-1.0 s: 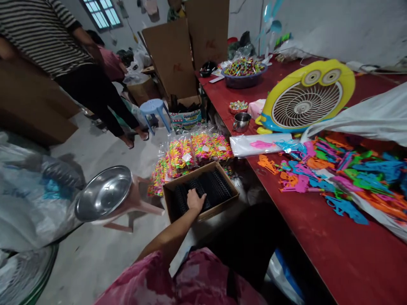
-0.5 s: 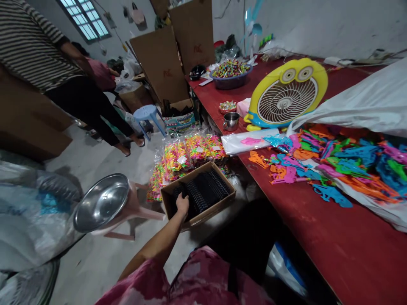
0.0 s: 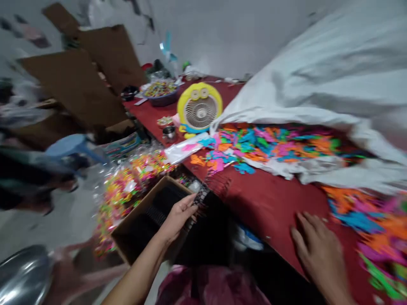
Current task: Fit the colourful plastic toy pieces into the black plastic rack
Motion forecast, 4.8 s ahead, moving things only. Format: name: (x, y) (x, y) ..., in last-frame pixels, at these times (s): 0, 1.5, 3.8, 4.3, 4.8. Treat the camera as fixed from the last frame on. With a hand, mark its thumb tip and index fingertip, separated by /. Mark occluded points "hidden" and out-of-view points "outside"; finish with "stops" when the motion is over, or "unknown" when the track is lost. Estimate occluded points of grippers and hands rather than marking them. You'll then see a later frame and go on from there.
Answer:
black plastic rack: (209, 191) (297, 230) stops
left hand: (199, 207)/(201, 194) (290, 242)/(295, 223) (255, 210)/(256, 201) stops
right hand: (298, 231)/(298, 215) (388, 221)/(364, 208) (266, 201)/(270, 202) (264, 203)/(267, 202) unknown

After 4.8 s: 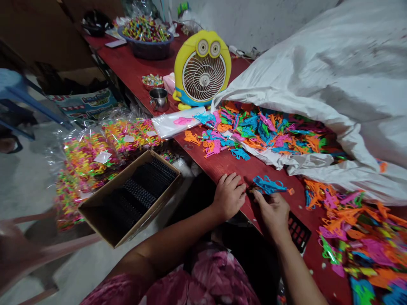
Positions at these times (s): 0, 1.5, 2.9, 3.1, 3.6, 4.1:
black plastic rack: (281, 216) (275, 217) (270, 216) (272, 217) stops
orange plastic toy: hidden hidden (322, 176) (326, 181) (330, 193) (314, 184)
left hand: (246, 195)/(247, 187) (252, 185)/(253, 183) (252, 185)/(253, 183) (252, 184)/(252, 184) (250, 184)/(251, 182) (250, 187)/(249, 186)

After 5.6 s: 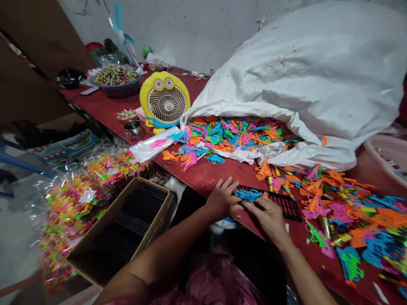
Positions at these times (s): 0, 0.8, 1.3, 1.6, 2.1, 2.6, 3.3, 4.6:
black plastic rack: (268, 202) (262, 201) (252, 201) (240, 201) (240, 187) (243, 188) (245, 187) (242, 198)
blue plastic toy: (248, 195) (272, 196) (273, 201) (276, 194) (276, 186) (245, 192) (235, 190) (222, 177)
orange plastic toy: (263, 171) (263, 171) (263, 171) (263, 171) (263, 171) (263, 171) (263, 171) (247, 172)
left hand: (242, 209)/(240, 201) (250, 220)/(246, 200) (242, 218)/(239, 203) (231, 223)/(225, 207) (232, 206)/(227, 192) (231, 207)/(229, 191) (230, 207)/(230, 192) (218, 189)/(215, 183)
right hand: (245, 202)/(246, 208) (253, 202)/(255, 203) (255, 208)/(257, 209) (259, 200)/(260, 201) (258, 193)/(260, 194) (233, 201)/(237, 206) (230, 200)/(233, 203) (254, 181)/(249, 181)

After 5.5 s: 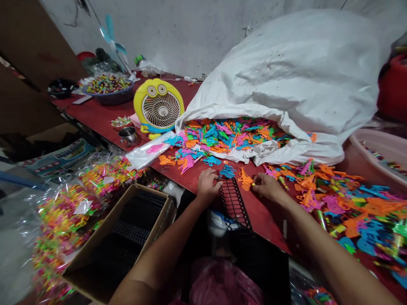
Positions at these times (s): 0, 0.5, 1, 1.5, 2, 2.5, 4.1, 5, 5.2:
black plastic rack: (233, 203) (227, 207) (226, 209) (226, 209) (226, 210) (228, 210) (227, 200) (229, 201) (243, 191)
blue plastic toy: (227, 171) (232, 172) (232, 172) (232, 172) (233, 172) (232, 172) hidden (214, 167) (215, 168)
orange plastic toy: (245, 179) (251, 169) (246, 169) (245, 168) (246, 170) (245, 171) (239, 168) (223, 163) (219, 159)
pink and orange plastic toy: hidden hidden (272, 174) (272, 174) (272, 174) (272, 174) (272, 174) (274, 181) (285, 181)
left hand: (221, 182)/(219, 180) (224, 181)/(224, 178) (223, 182)/(224, 177) (224, 181)/(224, 177) (224, 181)/(224, 177) (224, 182)/(224, 178) (247, 172)/(251, 156) (213, 175)/(212, 177) (217, 178)/(214, 182)
right hand: (254, 187)/(255, 184) (249, 174)/(251, 175) (243, 177)/(245, 180) (242, 176)/(247, 182) (242, 177)/(246, 183) (241, 177)/(245, 184) (245, 182)/(244, 179) (283, 194)/(283, 193) (281, 192)/(286, 193)

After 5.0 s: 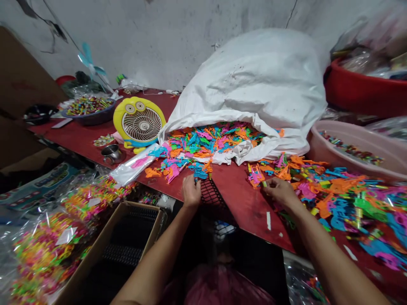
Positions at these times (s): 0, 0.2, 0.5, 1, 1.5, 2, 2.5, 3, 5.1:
black plastic rack: (216, 203) (228, 191) (232, 182) (235, 180) (233, 180) (233, 180) (234, 179) (236, 180) (219, 202)
blue plastic toy: (199, 172) (199, 173) (212, 178) (221, 185) (219, 185) (218, 185) hidden hidden hidden
orange plastic toy: (207, 167) (202, 164) (209, 170) (214, 175) (213, 175) (212, 173) (212, 168) (211, 169) (216, 177)
pink and orange plastic toy: (256, 177) (263, 175) (259, 169) (232, 179) (226, 181) (224, 180) hidden hidden (220, 170)
left hand: (198, 181)/(198, 182) (203, 183)/(199, 187) (215, 192)/(213, 196) (219, 198)/(219, 196) (218, 197)/(219, 198) (219, 194)/(210, 183) (227, 182)/(229, 179) (229, 184)/(228, 173) (211, 186)/(212, 176)
right hand: (264, 188)/(265, 187) (261, 186)/(265, 187) (253, 178)/(253, 181) (227, 189)/(228, 191) (224, 192)/(229, 199) (224, 194)/(222, 195) (222, 192)/(218, 194) (223, 197)/(218, 194) unknown

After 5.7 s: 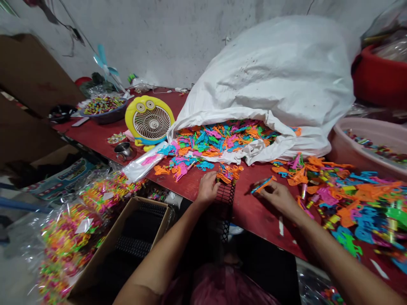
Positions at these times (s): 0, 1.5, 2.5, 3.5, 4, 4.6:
black plastic rack: (223, 208) (249, 198) (253, 199) (257, 206) (251, 197) (257, 206)
blue plastic toy: hidden (223, 182) (225, 183) (226, 184) (244, 176) (246, 180)
orange plastic toy: (225, 175) (224, 170) (226, 171) (228, 173) (244, 165) (250, 169)
pink and orange plastic toy: (233, 170) (227, 176) (231, 178) (231, 180) (255, 172) (259, 177)
blue and orange plastic toy: (263, 185) (261, 175) (261, 175) (261, 175) hidden hidden
left hand: (219, 183)/(221, 175) (224, 194)/(223, 191) (224, 194)/(221, 193) (225, 195)/(221, 194) (230, 192)/(226, 181) (230, 187)/(241, 187)
right hand: (256, 188)/(254, 187) (274, 181)/(281, 177) (226, 192)/(225, 192) (225, 194)/(225, 195) (236, 189)/(237, 189) (235, 191)/(238, 194)

